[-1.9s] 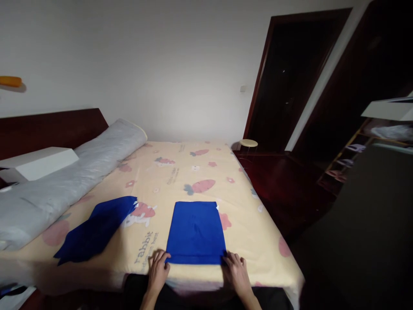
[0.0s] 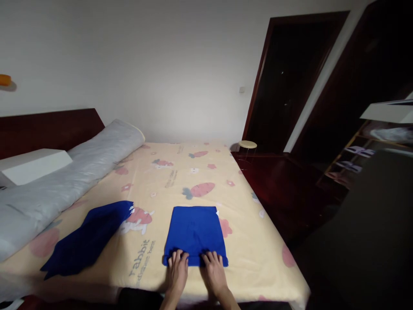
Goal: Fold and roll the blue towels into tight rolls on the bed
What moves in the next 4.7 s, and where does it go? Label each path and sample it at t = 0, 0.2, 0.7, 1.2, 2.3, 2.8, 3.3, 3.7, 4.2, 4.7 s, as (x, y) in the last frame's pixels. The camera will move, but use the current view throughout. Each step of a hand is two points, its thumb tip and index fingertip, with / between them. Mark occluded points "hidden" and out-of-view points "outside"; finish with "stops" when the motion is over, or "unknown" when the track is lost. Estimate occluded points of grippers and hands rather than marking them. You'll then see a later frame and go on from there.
left hand: (183, 260)/(189, 255) (183, 260)/(189, 251) (182, 258)/(182, 249) (185, 262)/(192, 249) (169, 255)/(173, 244) (185, 257)/(187, 249) (175, 257)/(179, 254) (173, 269)/(181, 256) (170, 257)/(176, 252) (168, 249)/(170, 244)
right hand: (208, 263)/(201, 256) (207, 264)/(201, 252) (209, 260)/(208, 249) (206, 264)/(198, 249) (217, 255)/(217, 240) (202, 259)/(200, 251) (218, 258)/(215, 257) (216, 266)/(210, 259) (223, 262)/(216, 256) (223, 251)/(217, 244)

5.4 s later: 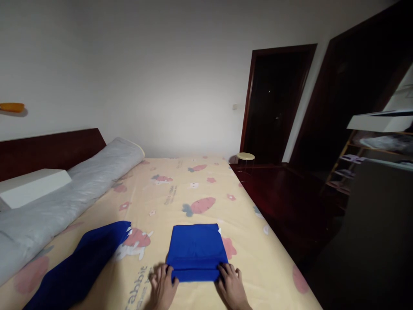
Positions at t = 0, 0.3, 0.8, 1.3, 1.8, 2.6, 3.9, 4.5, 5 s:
left hand: (172, 277)/(174, 268) (182, 283)/(191, 274) (182, 286)/(188, 271) (172, 278)/(177, 265) (176, 274)/(180, 266) (184, 273)/(190, 261) (187, 267)/(189, 253) (184, 268)/(182, 254) (183, 268)/(183, 254)
right hand: (220, 278)/(215, 267) (213, 284)/(206, 269) (214, 285)/(207, 269) (226, 280)/(220, 261) (212, 272)/(208, 265) (203, 274)/(198, 260) (201, 265)/(201, 254) (224, 247)/(224, 249) (225, 244)/(223, 244)

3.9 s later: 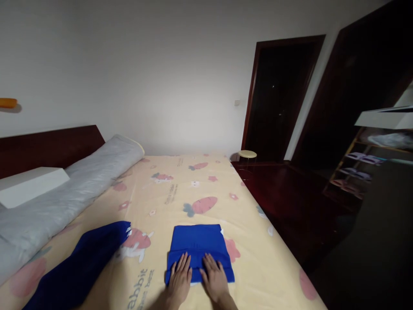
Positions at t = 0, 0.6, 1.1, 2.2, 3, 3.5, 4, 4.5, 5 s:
blue towel: (199, 251) (199, 253) (199, 253) (198, 261) (197, 254) stops
left hand: (188, 269)/(190, 255) (186, 270)/(184, 255) (185, 270)/(184, 256) (166, 293)/(175, 282) (179, 276)/(185, 263) (173, 279)/(183, 263) (178, 274)/(182, 261) (178, 272)/(178, 260) (177, 268)/(178, 257)
right hand: (203, 268)/(202, 256) (226, 248)/(227, 250) (228, 246)/(225, 245) (227, 289)/(220, 278) (216, 275)/(208, 265) (211, 272)/(210, 260) (217, 267)/(216, 257) (212, 266)/(212, 256) (211, 262)/(213, 251)

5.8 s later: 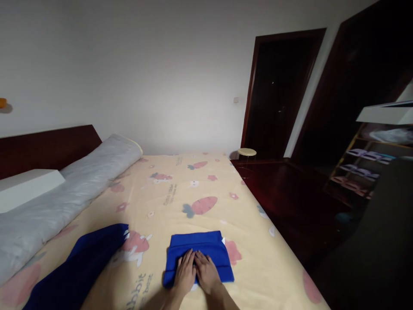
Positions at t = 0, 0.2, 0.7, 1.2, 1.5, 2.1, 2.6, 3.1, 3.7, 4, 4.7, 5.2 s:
blue towel: (197, 256) (198, 258) (198, 257) (198, 255) (197, 258) (197, 257) (197, 256) (197, 256) (197, 250) (198, 254) (198, 257) (198, 268)
left hand: (189, 267)/(194, 253) (179, 265)/(182, 251) (183, 263)/(187, 251) (188, 264)/(193, 252) (175, 261)/(177, 248) (184, 258)/(186, 245) (191, 259)/(195, 244) (175, 253)/(175, 239) (178, 249)/(176, 238) (189, 256)/(193, 241) (172, 288)/(183, 273) (171, 296)/(179, 286)
right hand: (198, 265)/(194, 254) (213, 258)/(213, 248) (209, 260)/(208, 251) (200, 264)/(196, 255) (219, 258)/(218, 246) (207, 255)/(206, 244) (196, 258)/(192, 245) (211, 246)/(213, 236) (213, 243)/(214, 234) (203, 252)/(199, 240) (226, 285)/(215, 270) (225, 293)/(218, 287)

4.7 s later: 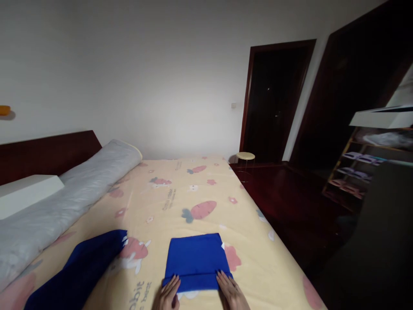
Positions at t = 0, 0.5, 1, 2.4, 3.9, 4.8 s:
blue towel: (197, 263) (197, 274) (196, 278) (196, 276) (196, 284) (196, 278)
left hand: (171, 296)/(182, 280) (170, 304)/(178, 294) (168, 297)/(173, 292) outside/(180, 282) outside/(198, 284) (165, 302)/(172, 286)
right hand: (225, 292)/(214, 276) (225, 300)/(217, 294) (224, 294)/(219, 281) (219, 302)/(211, 281) outside/(199, 283) (228, 295)/(222, 287)

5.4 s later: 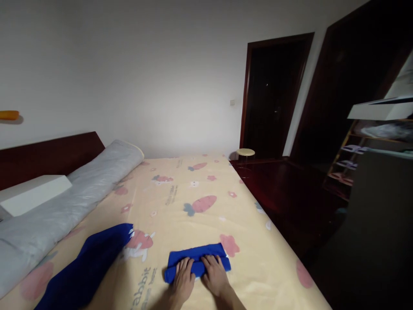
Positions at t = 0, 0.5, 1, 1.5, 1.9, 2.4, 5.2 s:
blue towel: (197, 261) (196, 259) (196, 259) (196, 257) (196, 254) (199, 268) (202, 283)
left hand: (189, 273)/(193, 259) (189, 264)/(192, 252) (177, 262)/(177, 249) (182, 283)/(182, 265) (180, 271)/(182, 255) (175, 270)/(178, 262) unknown
right hand: (204, 274)/(200, 258) (199, 261)/(196, 253) (212, 255)/(212, 244) (218, 273)/(215, 257) (219, 262)/(213, 249) (218, 268)/(212, 253) (189, 279)/(194, 257)

